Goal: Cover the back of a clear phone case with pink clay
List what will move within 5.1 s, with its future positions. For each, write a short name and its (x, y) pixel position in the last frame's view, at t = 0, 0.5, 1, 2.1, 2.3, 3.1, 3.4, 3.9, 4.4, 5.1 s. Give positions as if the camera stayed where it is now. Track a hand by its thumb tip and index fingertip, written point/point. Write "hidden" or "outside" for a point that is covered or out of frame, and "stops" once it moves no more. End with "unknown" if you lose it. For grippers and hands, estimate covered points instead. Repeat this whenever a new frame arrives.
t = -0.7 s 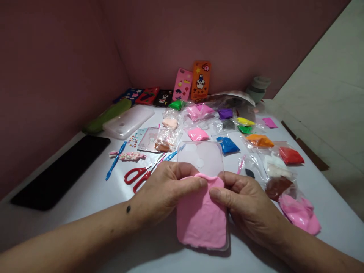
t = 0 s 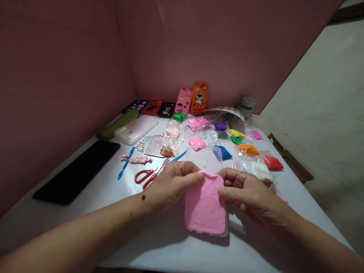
clear phone case with pink clay: (205, 193) (201, 184) (203, 183) (203, 175) (204, 176) (208, 177) (206, 178) (207, 181) (207, 183) (207, 184)
left hand: (207, 176)/(200, 187) (203, 175)/(197, 177) (201, 167)/(198, 176) (208, 175)/(207, 176) (205, 171)/(206, 176) (204, 170)/(200, 182) (204, 175)/(203, 182) (203, 175)/(201, 179) (199, 170)/(198, 175) (197, 160)/(192, 179)
right hand: (215, 191)/(214, 184) (205, 171)/(210, 172) (208, 167)/(212, 171) (206, 174)/(199, 167) (208, 170)/(200, 165) (214, 165)/(206, 164) (207, 173)/(204, 170) (206, 173)/(203, 170) (205, 176)/(203, 172) (204, 176)/(201, 173)

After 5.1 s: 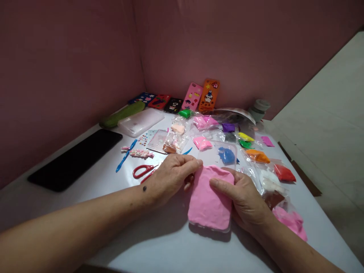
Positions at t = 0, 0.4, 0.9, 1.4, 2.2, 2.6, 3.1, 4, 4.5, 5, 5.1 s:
clear phone case with pink clay: (213, 190) (212, 191) (212, 190) (211, 191) (210, 194) (209, 194) (208, 195) (204, 196) (202, 194) stops
left hand: (203, 161)/(196, 182) (205, 170)/(202, 176) (206, 171)/(203, 173) (209, 173)/(206, 178) (207, 174)/(206, 179) (211, 176)/(208, 177) (210, 178)/(208, 183) (211, 179)/(201, 180) (212, 182)/(202, 185) stops
right hand: (210, 180)/(206, 176) (209, 183)/(206, 180) (210, 182)/(208, 178) (208, 183)/(206, 179) (205, 185)/(206, 186) (206, 186)/(206, 186) (211, 181)/(214, 184) (210, 187)/(208, 184) (213, 178)/(214, 184) (217, 174)/(212, 182) (220, 171)/(216, 182)

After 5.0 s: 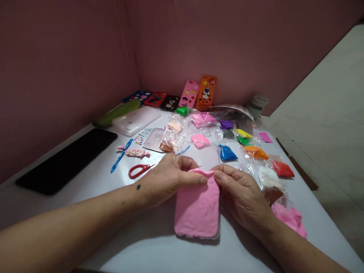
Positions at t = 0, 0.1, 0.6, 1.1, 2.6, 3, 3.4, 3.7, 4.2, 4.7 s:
right hand: (214, 172)/(210, 180) (218, 169)/(213, 181) (210, 174)/(212, 183) (218, 166)/(216, 182) (212, 177)/(209, 177) (210, 176)/(214, 181) (215, 176)/(215, 180) (217, 172)/(215, 178) (216, 180)/(214, 179) (210, 185)/(211, 183)

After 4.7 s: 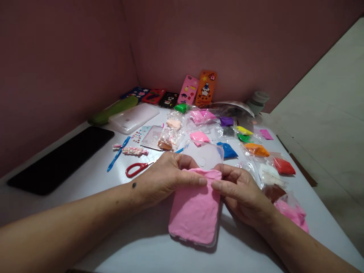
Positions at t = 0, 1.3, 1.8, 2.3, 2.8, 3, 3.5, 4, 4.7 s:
clear phone case with pink clay: (198, 196) (195, 197) (201, 194) (203, 199) (198, 201) (200, 200) (202, 201) (206, 201) (204, 198)
left hand: (206, 182)/(197, 182) (210, 180)/(203, 182) (210, 180)/(202, 179) (207, 177)/(203, 182) (206, 179)/(201, 183) (204, 178)/(202, 181) (202, 177)/(204, 181) (204, 176)/(201, 182) (201, 175)/(200, 181)
right hand: (210, 183)/(211, 181) (209, 173)/(212, 192) (215, 170)/(217, 184) (208, 175)/(211, 180) (206, 176)/(208, 183) (208, 176)/(209, 182) (207, 179)/(211, 181) (207, 176)/(210, 182) (210, 171)/(211, 181)

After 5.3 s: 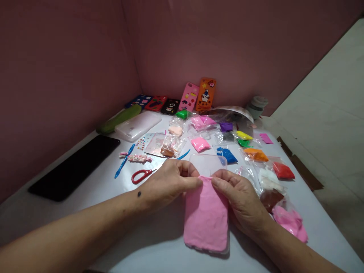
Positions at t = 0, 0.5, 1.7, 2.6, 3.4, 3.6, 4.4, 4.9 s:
left hand: (201, 183)/(196, 185) (200, 176)/(200, 184) (209, 186)/(198, 189) (198, 185)/(197, 182) (204, 191)/(202, 176) (205, 189)/(202, 177) (202, 181)/(200, 164) (203, 187)/(202, 164)
right hand: (211, 178)/(214, 188) (211, 177)/(215, 187) (208, 181)/(209, 190) (213, 177)/(215, 185) (212, 177)/(212, 184) (205, 190)/(202, 184) (203, 192)/(202, 188) (207, 189)/(203, 184)

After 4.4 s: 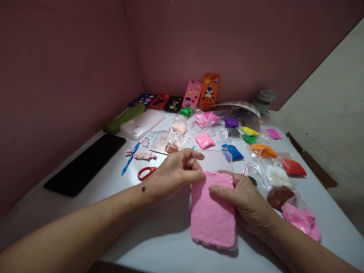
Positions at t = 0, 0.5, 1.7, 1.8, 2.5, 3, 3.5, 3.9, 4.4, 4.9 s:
left hand: (207, 177)/(204, 160) (208, 183)/(206, 160) (205, 178)/(206, 161) (208, 178)/(207, 162) (202, 180)/(205, 163) (206, 181)/(205, 164) (213, 182)/(209, 169) (217, 186)/(212, 174) (215, 187)/(210, 172) (213, 187)/(209, 171)
right hand: (208, 188)/(207, 184) (212, 185)/(208, 180) (209, 189)/(208, 187) (209, 189)/(208, 186) (209, 190)/(208, 188) (209, 187)/(208, 185) (210, 186)/(213, 184) (211, 183)/(216, 187) (216, 180)/(216, 186) (224, 175)/(219, 180)

